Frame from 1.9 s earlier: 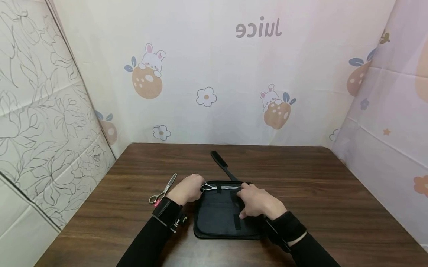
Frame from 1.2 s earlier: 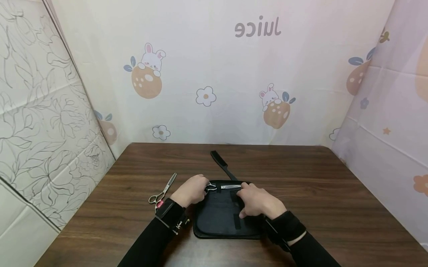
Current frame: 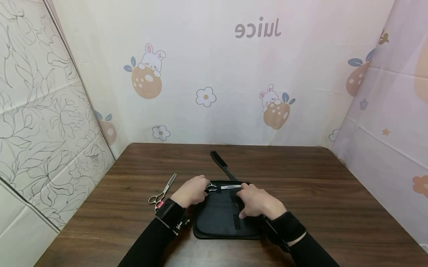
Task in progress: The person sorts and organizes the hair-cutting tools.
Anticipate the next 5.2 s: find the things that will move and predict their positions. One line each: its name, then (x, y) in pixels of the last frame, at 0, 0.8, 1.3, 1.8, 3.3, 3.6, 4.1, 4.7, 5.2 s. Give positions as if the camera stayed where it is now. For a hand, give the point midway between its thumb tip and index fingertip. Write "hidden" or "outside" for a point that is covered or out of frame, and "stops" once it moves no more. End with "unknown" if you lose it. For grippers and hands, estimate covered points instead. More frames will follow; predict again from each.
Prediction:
left hand: (214, 193) (215, 194) (211, 191) (210, 192) (184, 186) (175, 199) (168, 201) (165, 200) (172, 201)

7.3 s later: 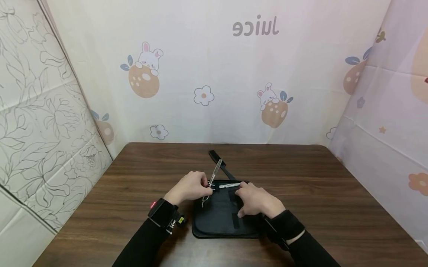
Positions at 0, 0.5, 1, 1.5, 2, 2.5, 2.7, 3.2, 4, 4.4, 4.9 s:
silver hair-cutting scissors: (211, 182) (216, 180) (220, 179) (224, 182) (227, 182) (229, 180) (230, 179) (234, 176) (239, 175) (240, 177) (243, 181)
left hand: (214, 190) (218, 189) (223, 189) (229, 189) (232, 190) (233, 188) (234, 187) (229, 190) (224, 199) stops
right hand: (244, 208) (240, 196) (236, 179) (234, 176) (234, 176) (235, 173) (237, 171) (240, 169) (243, 169) (245, 174) (246, 180)

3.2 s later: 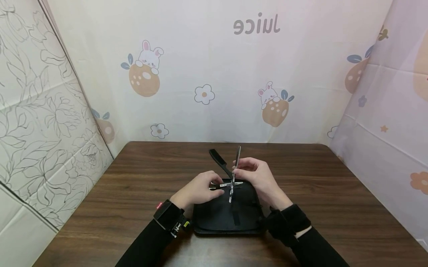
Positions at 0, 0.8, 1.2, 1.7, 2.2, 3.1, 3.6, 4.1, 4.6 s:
silver hair-cutting scissors: (234, 175) (240, 174) (241, 176) (244, 180) (250, 181) (252, 187) (256, 191) (257, 193) (256, 194)
left hand: (230, 189) (224, 198) stops
right hand: (240, 168) (244, 168) (245, 173) (246, 179) (253, 182) (258, 189) (261, 193) (262, 196) (260, 197)

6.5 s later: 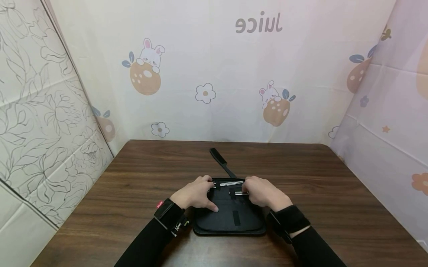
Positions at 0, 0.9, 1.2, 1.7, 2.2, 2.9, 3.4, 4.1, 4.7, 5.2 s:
silver hair-cutting scissors: (250, 194) (244, 193) (244, 193) (245, 193) (245, 194) (241, 193) stops

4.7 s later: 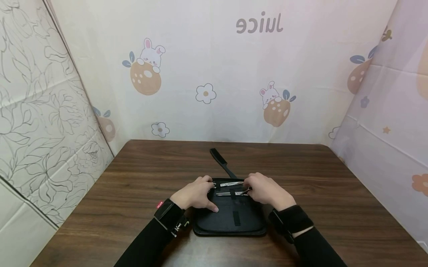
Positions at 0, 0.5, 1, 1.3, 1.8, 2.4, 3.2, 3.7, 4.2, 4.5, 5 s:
right hand: (253, 192) (255, 194) (254, 195) (253, 194) (253, 194) (252, 194) (246, 196) stops

